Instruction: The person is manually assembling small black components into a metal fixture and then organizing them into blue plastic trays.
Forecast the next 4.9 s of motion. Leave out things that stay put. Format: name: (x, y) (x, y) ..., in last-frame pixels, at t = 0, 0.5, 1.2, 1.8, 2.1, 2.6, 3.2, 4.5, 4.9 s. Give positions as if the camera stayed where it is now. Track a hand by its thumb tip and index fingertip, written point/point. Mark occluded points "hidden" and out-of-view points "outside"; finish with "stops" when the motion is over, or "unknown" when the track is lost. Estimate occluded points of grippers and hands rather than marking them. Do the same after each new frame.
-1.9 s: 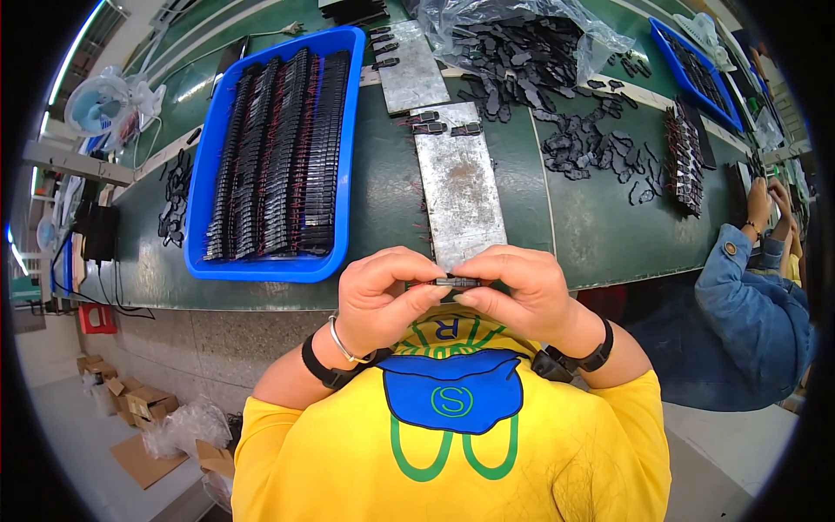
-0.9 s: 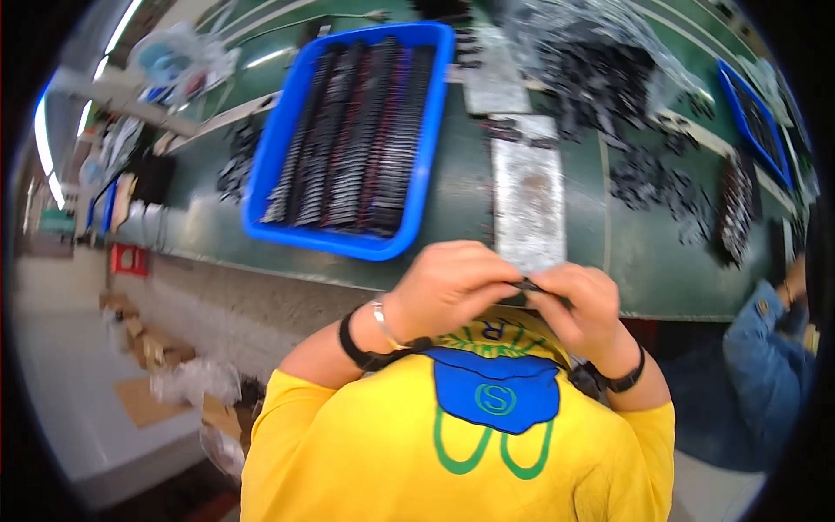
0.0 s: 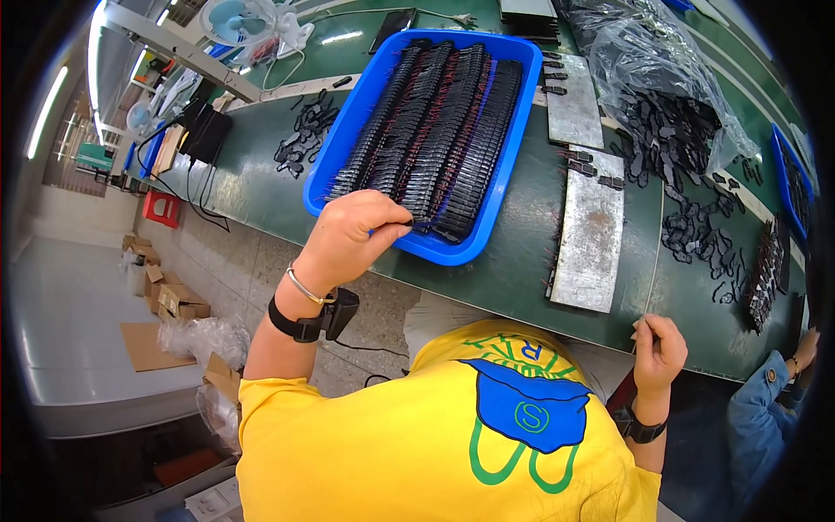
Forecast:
black wired component: (612, 183) (612, 183) (612, 183) (615, 181) (625, 200) (596, 301) (596, 311) (598, 307) (572, 308)
left hand: (400, 229)/(403, 219) (393, 227)/(393, 219) (375, 244)/(382, 238) (516, 338)/(519, 334) (522, 329)/(527, 322) (577, 284)/(582, 281) (575, 304)/(585, 299) (577, 285)/(577, 296) (551, 278)/(552, 288)
right hand: (640, 325)/(644, 320) (647, 328)/(648, 325) (653, 319)/(656, 316) (610, 188)/(615, 171) (616, 214)/(623, 197) (587, 311)/(600, 292) (589, 323)/(598, 302) (594, 323)/(605, 308) (687, 277)/(697, 262)

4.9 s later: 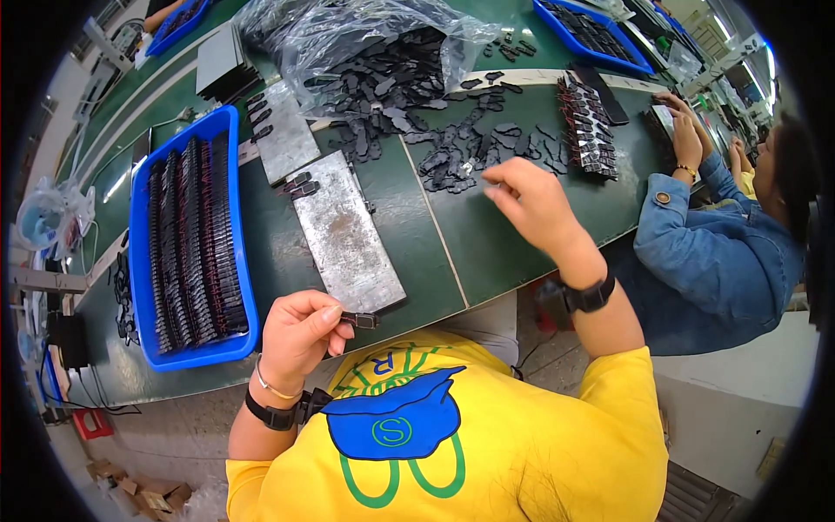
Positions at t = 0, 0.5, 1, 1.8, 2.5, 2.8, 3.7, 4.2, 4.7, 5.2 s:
flat black plastic cover: hidden (466, 197) (507, 207) (469, 249) (369, 309) (369, 312) (357, 306) (359, 315) (362, 323) (364, 321)
left hand: (331, 308)/(340, 313) (321, 314)/(331, 320) (327, 319)/(336, 322) (340, 301)/(350, 306) (345, 299)/(361, 300) unknown
right hand: (483, 197)/(484, 176) (467, 207)/(466, 188) (513, 215)/(513, 203) (471, 260)/(471, 238) (390, 317)/(378, 301) (388, 319)/(375, 304) (382, 319)/(367, 303) (376, 330)/(362, 304) (374, 330)/(366, 316) (379, 325)/(374, 317)

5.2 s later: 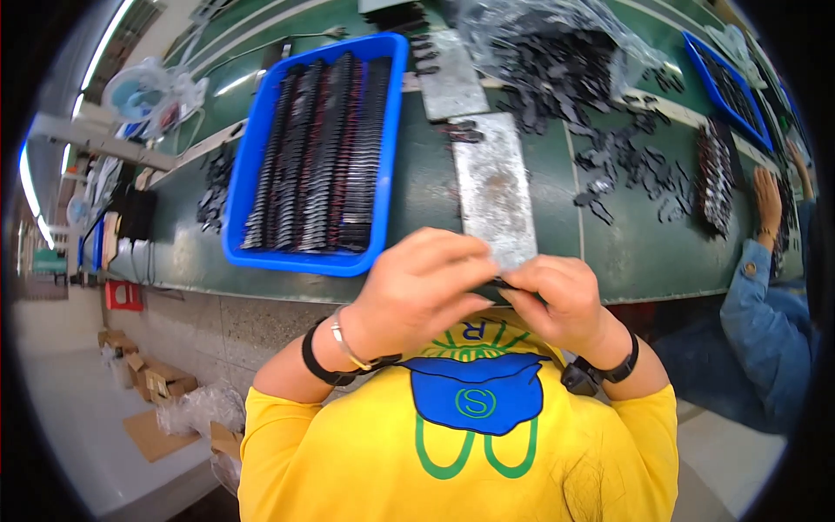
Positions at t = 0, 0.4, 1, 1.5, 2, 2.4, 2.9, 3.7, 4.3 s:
black wired component: (500, 283) (491, 289) (375, 61) hidden hidden hidden hidden hidden hidden
black wired component: (467, 137) (467, 137) (467, 137) (467, 137) (467, 137) (470, 139) (470, 144) (500, 262) (496, 269)
left hand: (474, 281)/(484, 255) (464, 300)/(472, 287) (372, 64)/(374, 58) (371, 60)/(369, 58) (374, 56)/(376, 49) (437, 355)/(458, 331) (473, 297)/(488, 276) (480, 256)/(487, 246) (476, 270)/(487, 255)
right hand: (507, 291)/(511, 282) (497, 303)/(499, 289) (611, 286)/(613, 284) (604, 291)/(610, 289) (564, 241)/(570, 230) (482, 147)/(484, 132) (475, 152)/(481, 140) (505, 273)/(506, 253) (515, 281)/(510, 268)

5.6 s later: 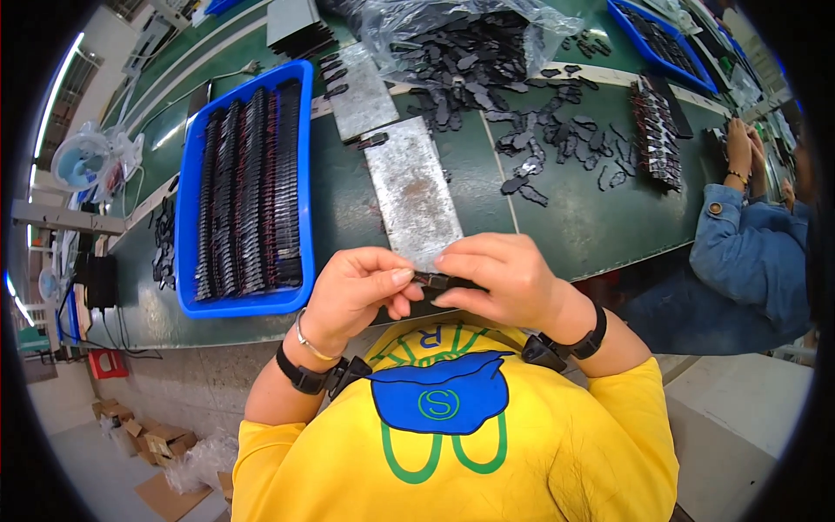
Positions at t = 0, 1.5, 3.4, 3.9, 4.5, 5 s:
black wired component: (433, 281) (426, 272) (430, 280) (430, 285) (425, 295) (425, 295)
flat black plastic cover: (514, 185) (503, 230) (441, 278) (441, 282) (429, 292) (429, 294)
left hand: (400, 271)/(413, 270) (396, 265)/(409, 265) (420, 270)/(432, 270) (423, 284)/(432, 278) (412, 303)/(410, 292) (421, 306)/(418, 287)
right hand: (453, 282)/(454, 260) (509, 245)/(510, 225) (462, 286)/(455, 269) (460, 288)/(453, 272) (446, 313)/(441, 280) (443, 303)/(445, 290)

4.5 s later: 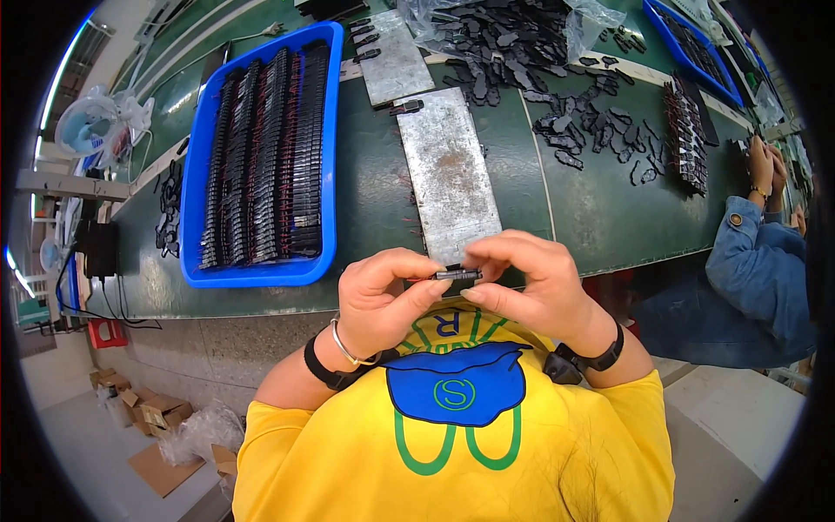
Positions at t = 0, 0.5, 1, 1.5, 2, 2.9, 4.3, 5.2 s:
black wired component: (458, 274) (458, 275) (469, 278) (470, 282) (308, 67) hidden hidden hidden
black wired component: (411, 107) (411, 107) (411, 107) (411, 107) (411, 107) (411, 107) (403, 94) (484, 264)
flat black plastic cover: (461, 271) (460, 274) (470, 277) (470, 282) (308, 67) hidden hidden hidden
left hand: (438, 282)/(437, 270) (448, 286)/(448, 265) (448, 289)/(450, 273) (443, 290)/(457, 279) (304, 77)/(301, 68) (312, 55)/(314, 45) (395, 102)/(398, 91) (464, 246)/(461, 206)
right hand: (474, 295)/(473, 259) (473, 284)/(478, 271) (476, 291)/(479, 268) (473, 291)/(481, 279) (527, 249)/(535, 244) (547, 251)/(554, 252) (545, 253)/(553, 255) (474, 283)/(490, 249)

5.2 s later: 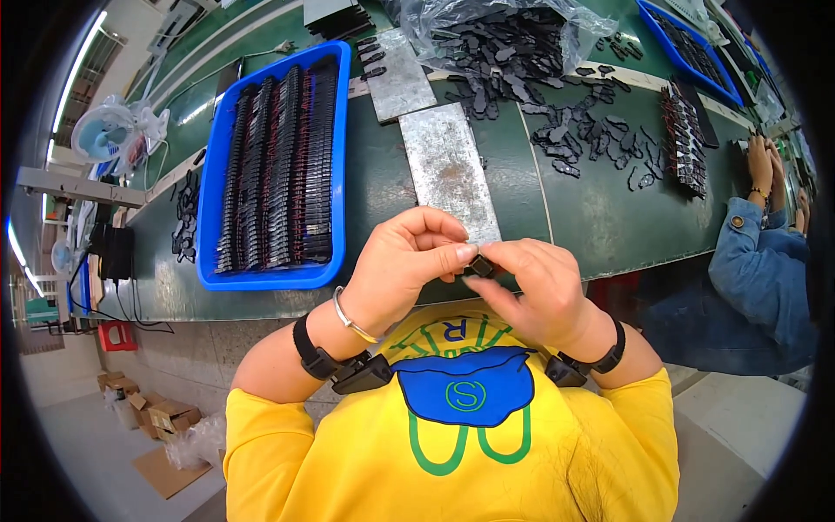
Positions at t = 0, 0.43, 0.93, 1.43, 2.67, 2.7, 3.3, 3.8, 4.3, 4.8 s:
black wired component: (480, 266) (475, 259) (482, 257) (483, 261) (500, 258) (500, 258) (493, 254) (491, 256) (467, 239) (475, 257)
left hand: (463, 251)/(462, 214) (463, 253)/(460, 217) (466, 258)/(469, 243) (467, 258)/(471, 247) (470, 249)/(474, 244) (471, 249)/(474, 244) (464, 246)/(474, 244) (465, 248)/(471, 249) (422, 228)/(428, 230) (433, 241)/(438, 242)
right hand: (474, 286)/(487, 253) (491, 268)/(492, 251) (488, 273)/(494, 248) (492, 275)/(492, 251) (497, 272)/(504, 247) (497, 273)/(504, 247) (500, 269)/(501, 250) (491, 272)/(496, 255) (569, 161)/(576, 147) (575, 177)/(570, 157)

